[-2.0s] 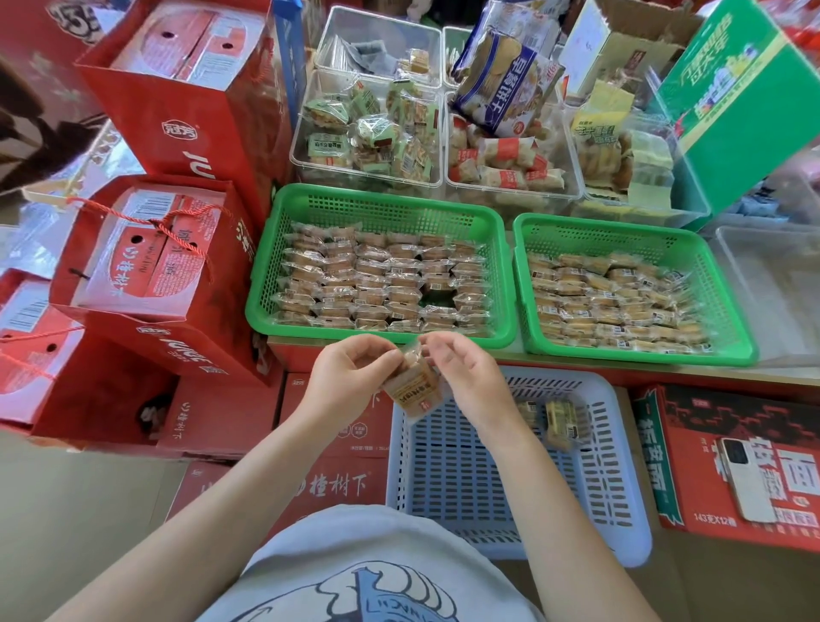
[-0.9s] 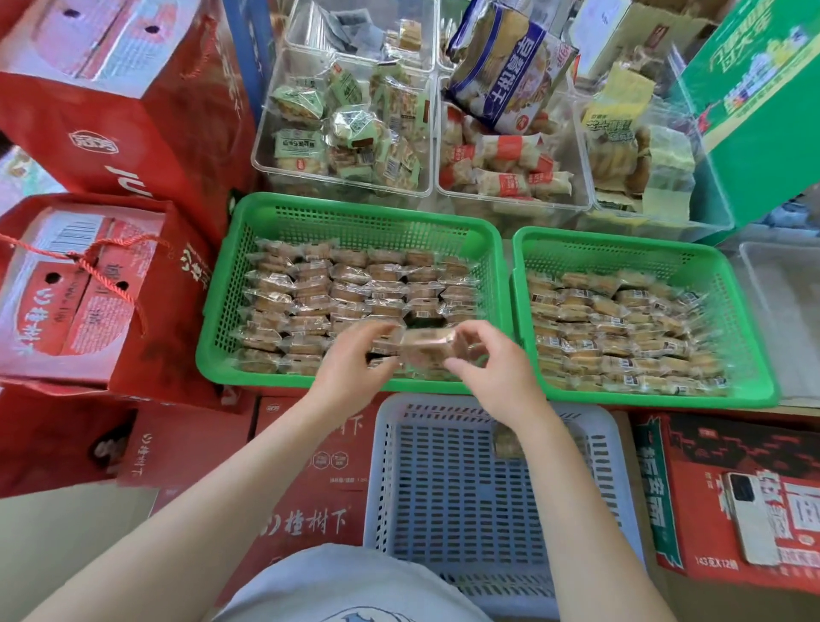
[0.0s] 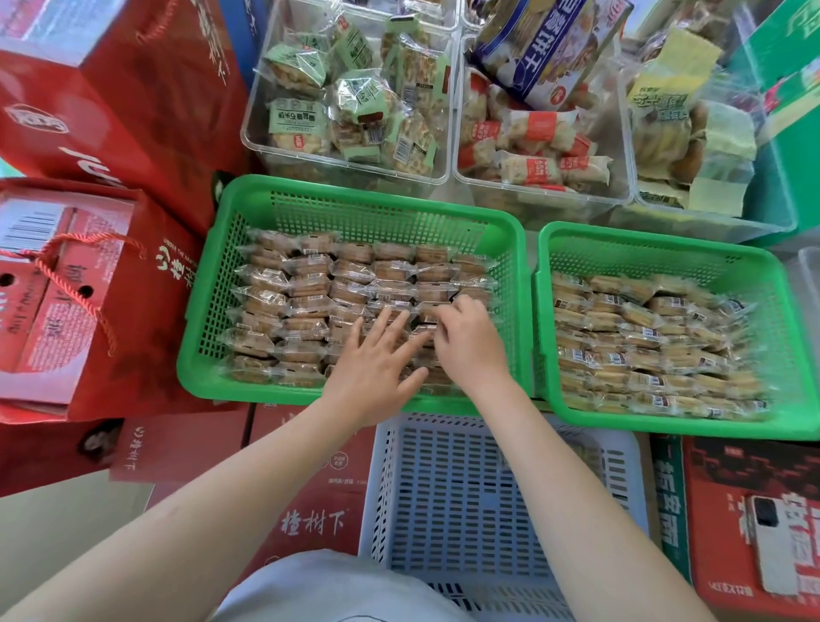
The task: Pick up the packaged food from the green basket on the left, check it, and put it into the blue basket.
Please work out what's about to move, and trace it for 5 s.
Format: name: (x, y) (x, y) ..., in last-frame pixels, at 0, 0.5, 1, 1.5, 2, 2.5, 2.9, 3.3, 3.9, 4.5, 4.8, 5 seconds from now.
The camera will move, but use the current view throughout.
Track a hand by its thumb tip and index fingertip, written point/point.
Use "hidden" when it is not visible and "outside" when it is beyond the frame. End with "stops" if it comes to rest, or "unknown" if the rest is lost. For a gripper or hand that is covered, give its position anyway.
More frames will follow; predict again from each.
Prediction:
brown wrapped biscuit packet: (429, 312) (429, 312) (429, 315) (443, 301) (422, 432) (403, 465) (406, 510) (420, 484) (440, 460) (421, 461) stops
left hand: (426, 363)/(425, 323) (426, 365)/(424, 329) (425, 365)/(423, 330) (422, 358)/(415, 312) (430, 428)/(430, 410) (406, 536)/(401, 468) (394, 545)/(405, 502) (415, 511)/(418, 482) (389, 450)/(401, 386) (401, 449)/(400, 385) (414, 369)/(403, 321) (414, 369)/(403, 324)
right hand: (442, 324)/(435, 315) (455, 315)/(444, 305) (457, 317)/(438, 299) (463, 294)/(463, 297) (477, 398)/(461, 410) (445, 493)/(440, 497) (468, 513)/(479, 483) (451, 506)/(460, 474) (443, 466)/(450, 459) (440, 457)/(436, 455) (462, 375)/(451, 373) (453, 326)/(444, 311)

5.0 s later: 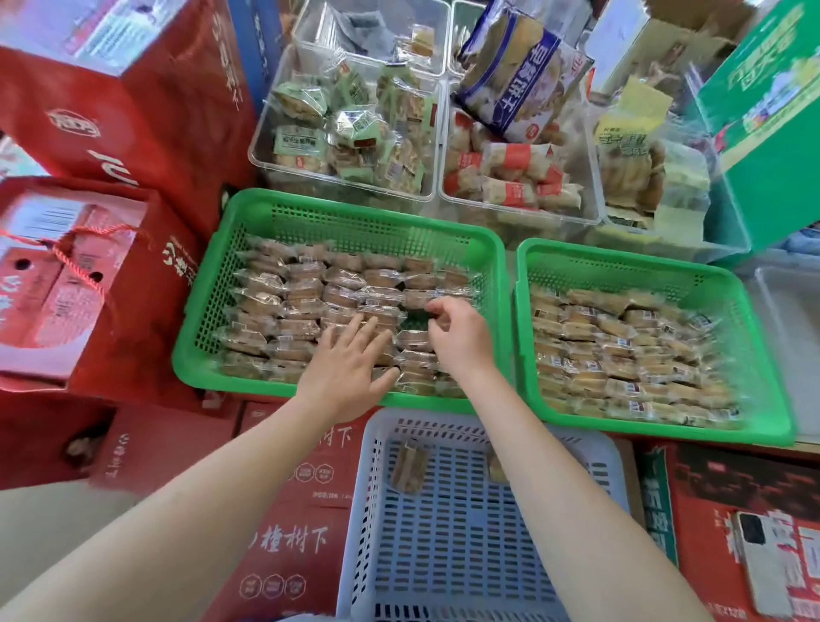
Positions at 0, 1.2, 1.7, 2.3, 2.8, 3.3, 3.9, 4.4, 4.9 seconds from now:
brown wrapped biscuit packet: (418, 300) (432, 279) (384, 374) (355, 493) (365, 521) (370, 530) (359, 508) (365, 477) (397, 416)
left hand: (398, 364)/(389, 324) (392, 362)/(386, 323) (385, 391)/(384, 346) (313, 439)/(352, 461) (302, 493)/(332, 464) (295, 477)/(294, 504) (304, 534)/(310, 517) (320, 478)/(310, 477) (373, 424)/(380, 389)
right hand: (436, 324)/(428, 311) (433, 282)/(453, 275) (415, 356)/(418, 354) (392, 464)/(398, 464) (426, 470)/(412, 492) (442, 474)/(437, 492) (437, 449)/(418, 464) (419, 427)/(403, 443) (441, 406)/(445, 403)

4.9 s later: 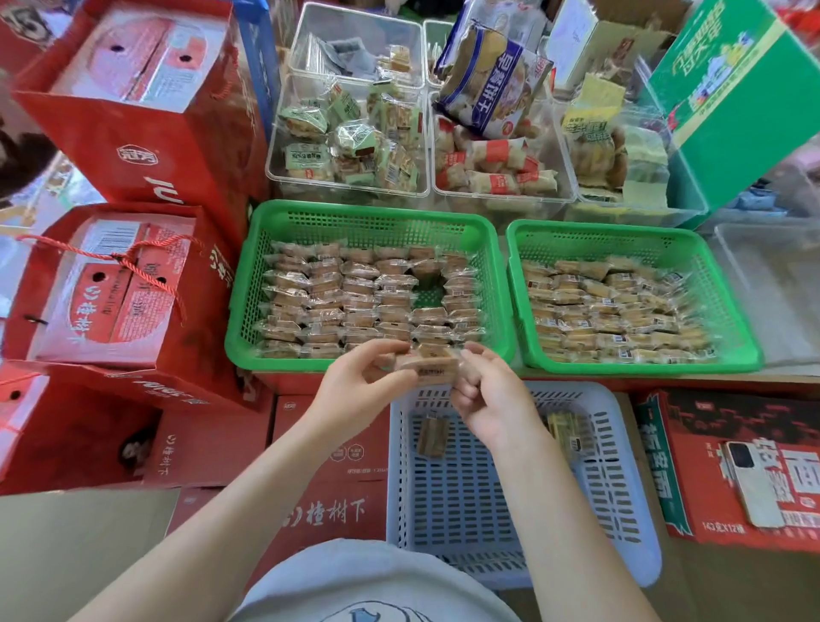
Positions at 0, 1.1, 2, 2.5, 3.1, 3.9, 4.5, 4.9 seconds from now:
brown wrapped biscuit packet: (428, 364) (464, 278) (431, 275) (427, 281) stops
brown wrapped biscuit packet: (425, 267) (425, 267) (425, 267) (425, 267) (452, 246) (432, 369) (427, 391) (410, 386)
left hand: (410, 371)/(412, 344) (412, 318)/(405, 285) (424, 300)/(418, 268) (426, 301)/(419, 276) (401, 270)/(408, 260) (398, 362)/(404, 361) (380, 381)/(379, 386) (416, 416)/(402, 368)
right hand: (462, 356)/(465, 351) (466, 288)/(481, 281) (437, 288)/(433, 285) (450, 263)/(439, 256) (485, 232)/(482, 231) (464, 327)/(461, 349) (467, 345)/(460, 375) (436, 361)/(435, 375)

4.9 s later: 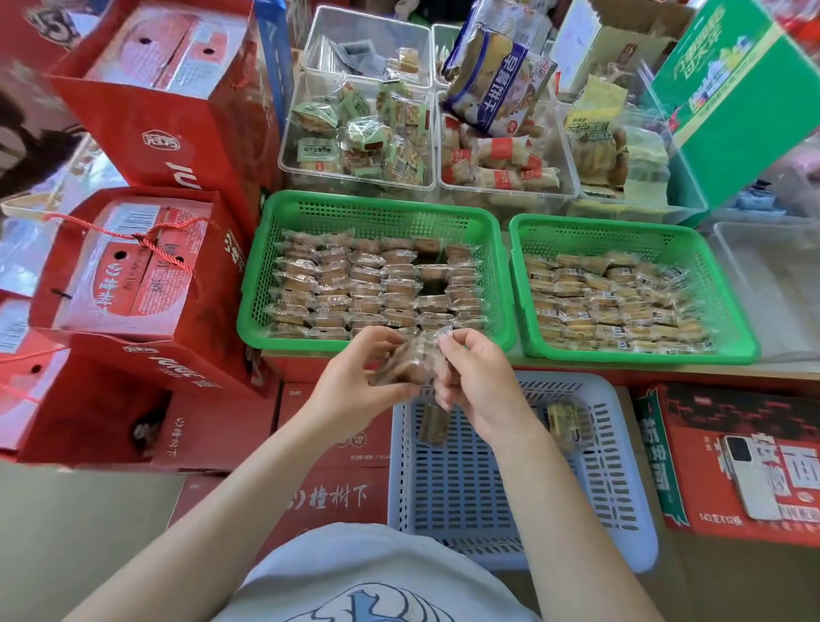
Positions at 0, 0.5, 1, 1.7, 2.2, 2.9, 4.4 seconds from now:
brown wrapped biscuit packet: (415, 360) (424, 340) (443, 271) (426, 258) stops
brown wrapped biscuit packet: (428, 245) (428, 245) (428, 245) (428, 245) (429, 243) (456, 249) (456, 358)
left hand: (420, 389)/(407, 343) (396, 320)/(418, 336) (377, 290)/(392, 279) (429, 294)/(428, 269) (439, 289)/(438, 265) (413, 239)/(424, 250) (444, 400)/(443, 325)
right hand: (440, 337)/(439, 350) (440, 320)/(430, 333) (451, 277)/(456, 276) (434, 259)/(435, 258) (448, 241)/(442, 238) (487, 239)/(484, 242) (486, 329)/(464, 339)

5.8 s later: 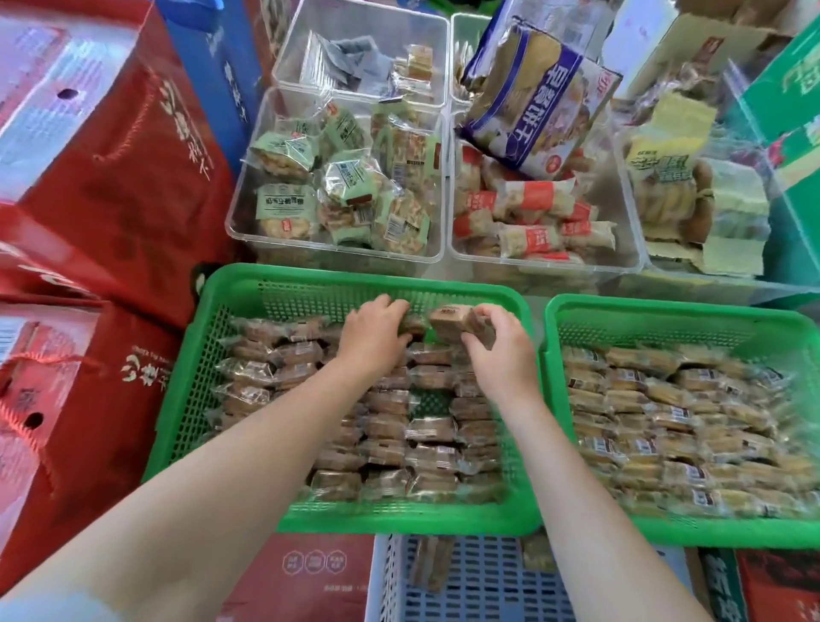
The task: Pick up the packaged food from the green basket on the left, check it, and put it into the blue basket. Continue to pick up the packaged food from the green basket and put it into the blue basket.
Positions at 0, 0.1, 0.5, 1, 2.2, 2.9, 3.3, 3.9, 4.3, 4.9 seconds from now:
brown wrapped biscuit packet: (455, 321) (450, 319) (426, 332) stops
brown wrapped biscuit packet: (387, 483) (387, 483) (387, 483) (387, 483) (380, 473) (383, 526) (393, 600) outside (434, 579) (424, 562)
brown wrapped biscuit packet: (411, 324) (410, 326) (393, 336) stops
left hand: (406, 331)/(403, 306) (404, 335)/(401, 314) (368, 335)/(377, 328) (356, 457)/(358, 433) (363, 496)/(357, 448) (341, 533)/(335, 534) outside outside (346, 597)/(350, 516) (372, 589)/(355, 508)
right hand: (465, 334)/(473, 313) (462, 333)/(468, 308) (451, 344)/(439, 334) (400, 460)/(389, 456) (413, 477)/(380, 453) (416, 572)/(425, 507) outside outside (438, 618)/(452, 604) (417, 578)/(421, 598)

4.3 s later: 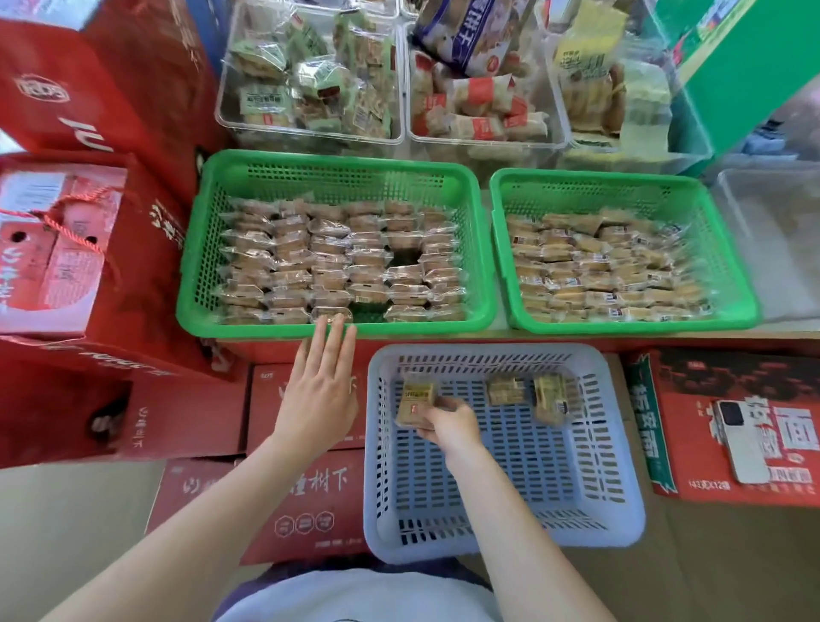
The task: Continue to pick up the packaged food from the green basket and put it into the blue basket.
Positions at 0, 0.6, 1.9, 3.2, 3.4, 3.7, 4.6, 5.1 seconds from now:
brown wrapped biscuit packet: (369, 294) (369, 294) (368, 276) (329, 448) (325, 460) (325, 476) (334, 323) (370, 286)
left hand: (346, 389)/(344, 325) (365, 368)/(347, 322) (351, 319)/(339, 294) (275, 463)/(291, 437) (274, 473)/(286, 475) (255, 494)/(271, 496) (307, 327)/(316, 324) (339, 306)/(338, 296)
right hand: (418, 407)/(429, 401) (398, 359)/(402, 374) (386, 258)/(388, 264) (378, 405)/(357, 440) (379, 421)/(365, 445) (371, 436)/(371, 435) (342, 344)/(345, 303) (360, 284)/(381, 273)

